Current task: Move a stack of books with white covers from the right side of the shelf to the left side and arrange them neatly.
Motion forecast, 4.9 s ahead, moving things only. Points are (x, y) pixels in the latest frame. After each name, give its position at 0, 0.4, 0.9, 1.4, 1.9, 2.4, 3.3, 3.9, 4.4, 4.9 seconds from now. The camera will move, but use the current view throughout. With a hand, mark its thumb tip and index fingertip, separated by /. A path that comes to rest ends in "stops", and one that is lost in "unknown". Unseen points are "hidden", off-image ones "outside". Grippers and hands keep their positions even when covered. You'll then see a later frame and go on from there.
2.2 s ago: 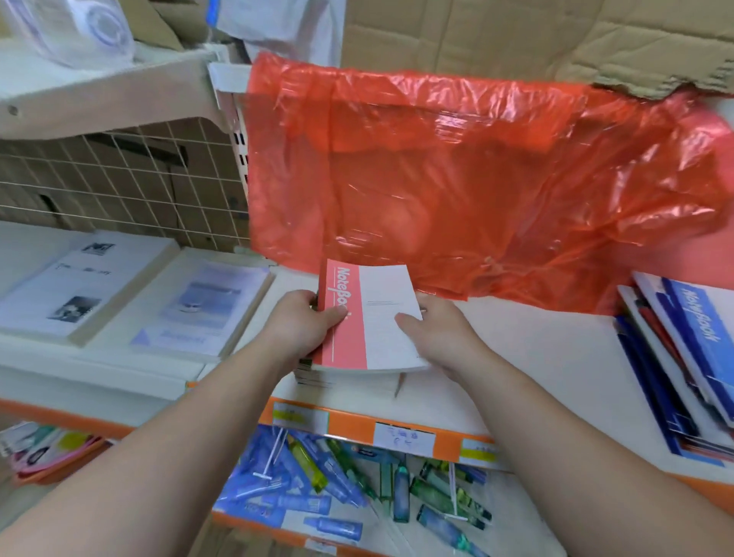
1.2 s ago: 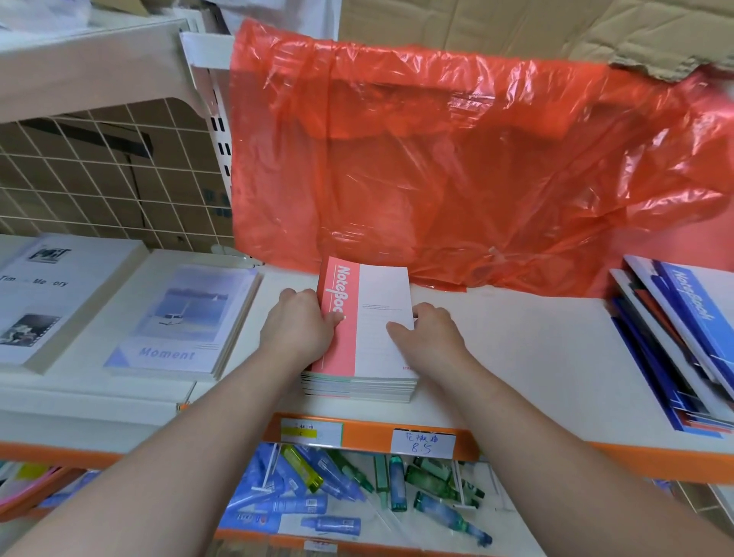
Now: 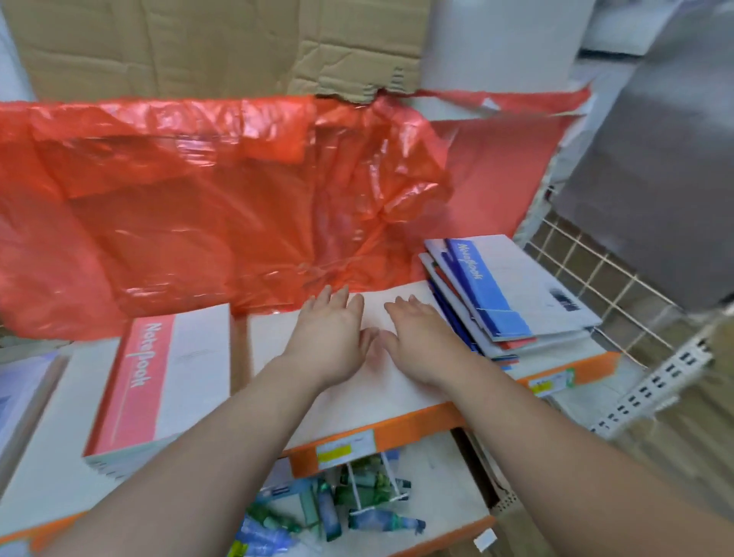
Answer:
blue and white notebook: (516, 284) (516, 284) (503, 282) (450, 290) (409, 299) (407, 303) (363, 299) (357, 284) (340, 302) hidden
blue and white notebook: hidden hidden hidden (536, 287) (517, 285) (518, 281) (430, 304) (387, 279) (361, 297) hidden
blue and white notebook: hidden hidden hidden hidden hidden hidden (514, 291) (438, 289) (404, 307) (394, 310)
left hand: (373, 326)/(356, 296) (443, 320)/(418, 292) (433, 324)/(408, 298) (423, 271)/(434, 289) (399, 304)/(405, 283) (398, 306)/(402, 288) (391, 303)/(398, 290) (394, 283)/(405, 286) (375, 307)/(376, 295) (365, 316)/(363, 297)
right hand: (380, 326)/(386, 298) (462, 304)/(474, 279) (478, 302)/(484, 301) (448, 306)/(450, 318) (481, 316)/(490, 306) (497, 304)/(496, 302) (472, 320)/(488, 307) (410, 315)/(413, 313) (426, 306)/(413, 310) (416, 313)/(414, 302)

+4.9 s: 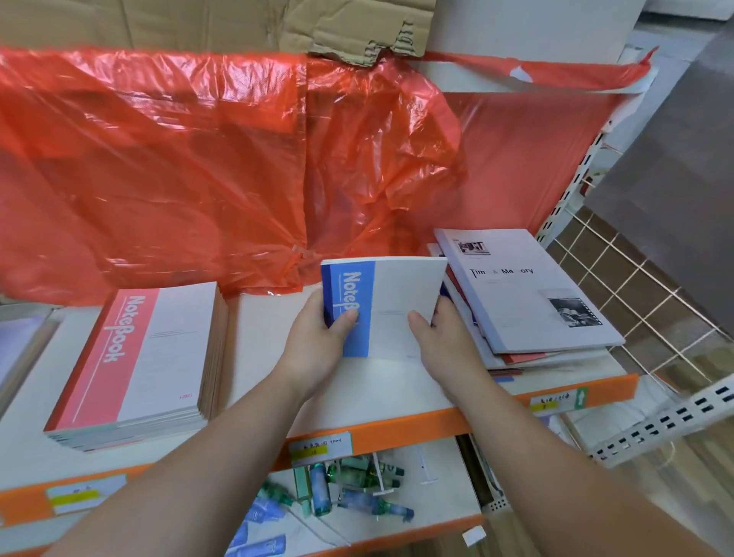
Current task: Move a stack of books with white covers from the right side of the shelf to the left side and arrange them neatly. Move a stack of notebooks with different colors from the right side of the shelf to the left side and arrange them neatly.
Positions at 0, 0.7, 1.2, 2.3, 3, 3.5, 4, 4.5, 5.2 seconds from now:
blue and white notebook: (382, 308) (383, 307) (311, 297) (167, 341) (167, 346) (155, 334) stops
white Time Memory books: (525, 287) (525, 287) (525, 287) (525, 287) (525, 287) (525, 287) (525, 287) (490, 288) (494, 294)
left hand: (352, 310)/(351, 290) (348, 309)/(347, 296) (266, 300)/(251, 302) (120, 327)/(92, 340) (123, 330)/(95, 353) (264, 314)/(252, 278) (445, 324)/(424, 304) (491, 310)/(467, 304) (475, 289)/(474, 282)
right hand: (410, 312)/(409, 299) (410, 319)/(411, 316) (344, 304)/(338, 294) (182, 331)/(200, 320) (189, 331)/(210, 328) (284, 323)/(305, 300) (465, 317)/(476, 298) (541, 310)/(548, 292) (580, 296)/(589, 306)

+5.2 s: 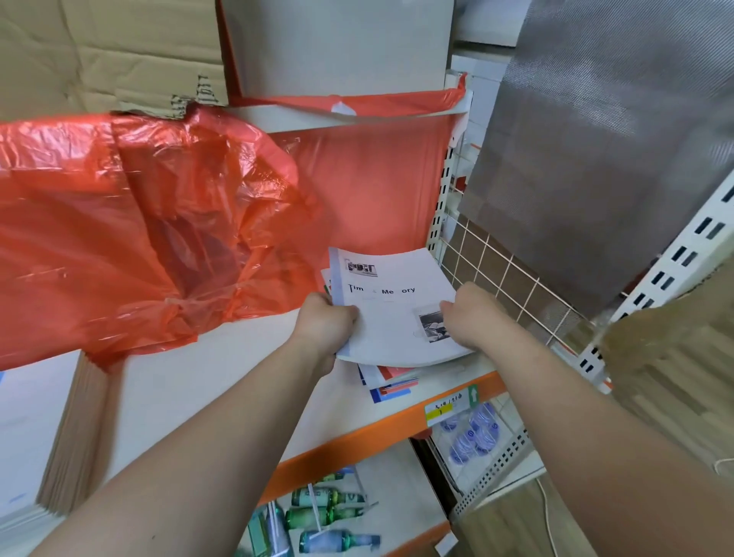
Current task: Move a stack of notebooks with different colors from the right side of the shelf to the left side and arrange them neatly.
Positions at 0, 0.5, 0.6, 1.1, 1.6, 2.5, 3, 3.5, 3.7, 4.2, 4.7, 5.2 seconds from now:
white Time Memory books: (393, 308) (320, 333) (288, 344) outside outside outside outside outside outside outside outside outside
left hand: (350, 312)/(349, 306) (249, 359)/(241, 352) (209, 376)/(201, 371) outside outside outside outside outside outside outside outside outside
right hand: (448, 301)/(458, 309) (365, 333)/(371, 341) (337, 341)/(336, 354) (18, 450)/outside outside outside outside outside outside outside outside outside

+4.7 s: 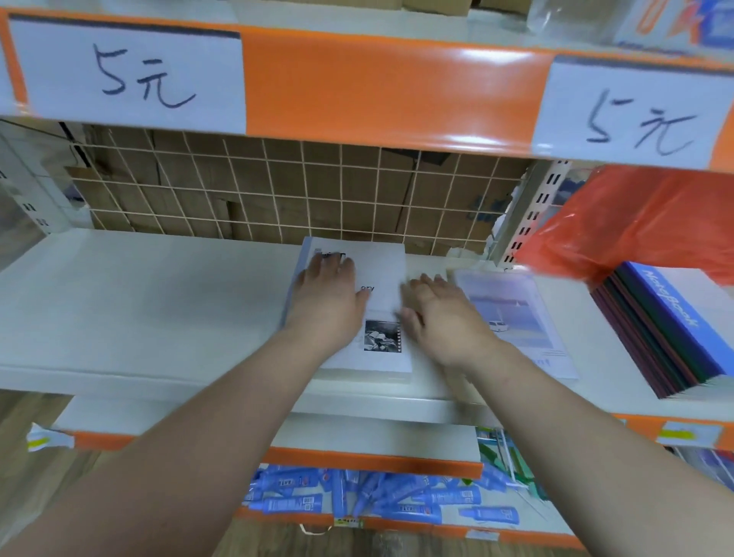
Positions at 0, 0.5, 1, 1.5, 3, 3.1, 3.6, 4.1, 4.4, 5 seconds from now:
left hand: (365, 285)/(345, 259) (527, 311)/(503, 281) outside/(719, 310) outside outside outside outside outside outside outside
right hand: (404, 306)/(412, 280) (552, 317)/(553, 286) outside outside outside outside outside outside outside outside

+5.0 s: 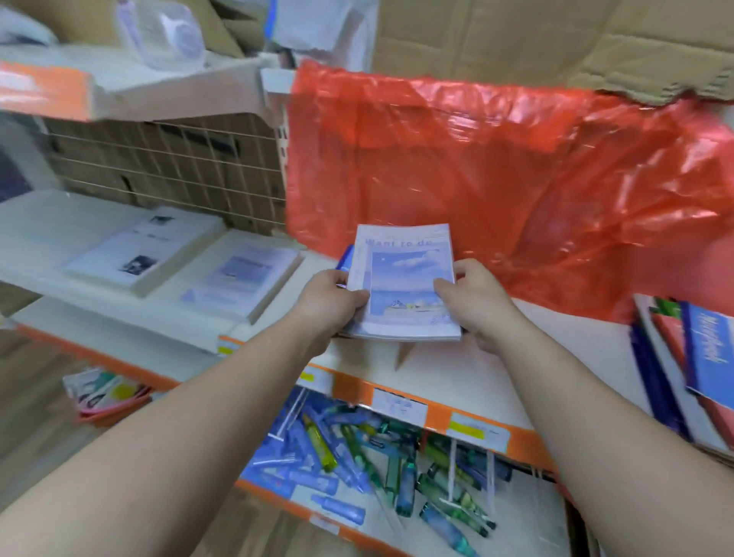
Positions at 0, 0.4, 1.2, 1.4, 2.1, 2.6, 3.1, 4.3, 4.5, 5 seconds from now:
lavender picture-cover books: (403, 281) (259, 259) (222, 260) (224, 261) (236, 271) (237, 272) (235, 272) (238, 274) (238, 274) hidden
left hand: (365, 295)/(366, 287) (238, 269)/(234, 264) (200, 264)/(201, 263) (204, 263)/(202, 260) (212, 271)/(217, 268) (213, 274)/(217, 271) (210, 274)/(213, 272) (430, 309)/(424, 272) (515, 349)/(504, 300) (612, 360)/(598, 315)
right hand: (437, 277)/(437, 273) (303, 257)/(309, 261) (252, 269)/(269, 270) (256, 272)/(276, 273) (262, 282)/(282, 288) (261, 282)/(280, 290) (259, 282)/(277, 291) (449, 320)/(479, 295) (536, 355)/(568, 330) (636, 372)/(670, 354)

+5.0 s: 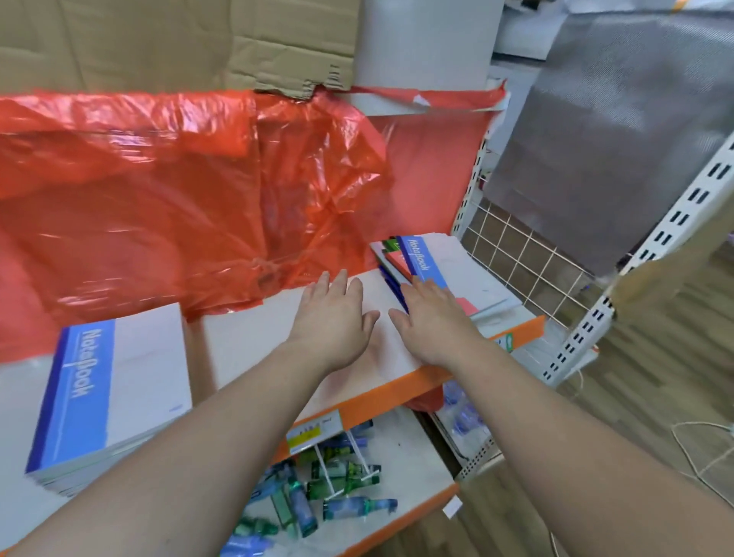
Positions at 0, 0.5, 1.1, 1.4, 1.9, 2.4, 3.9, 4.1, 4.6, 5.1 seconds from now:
blue and white notebook: (450, 269) (450, 269) (439, 261) (390, 276) (374, 281) (336, 268) (320, 272) (319, 272) (320, 269) (318, 278)
pink and white notebook: (466, 306) (466, 306) (466, 306) (466, 306) (447, 272) (389, 274) (369, 336) (369, 335) (354, 335) (360, 348)
green and white notebook: (391, 245) (391, 245) (391, 245) (391, 245) (391, 245) (391, 245) (363, 296) (362, 295) (321, 274) (323, 288)
green and white notebook: hidden hidden hidden hidden hidden hidden (443, 269) (442, 269) (380, 275) (375, 290)
left hand: (374, 309)/(352, 278) (389, 291)/(368, 268) (386, 260)/(389, 281) (385, 293)/(395, 277) (359, 289)/(361, 266) (368, 270)/(370, 268) (344, 292)/(350, 281) (343, 291)/(351, 280) (353, 278)/(353, 276) (340, 295)/(349, 282)
right hand: (391, 308)/(403, 281) (416, 291)/(426, 270) (431, 274)/(429, 274) (402, 308)/(397, 293) (448, 305)/(446, 294) (383, 294)/(381, 291) (434, 297)/(445, 298) (460, 304)/(448, 294) (362, 305)/(370, 313) (396, 274)/(392, 282)

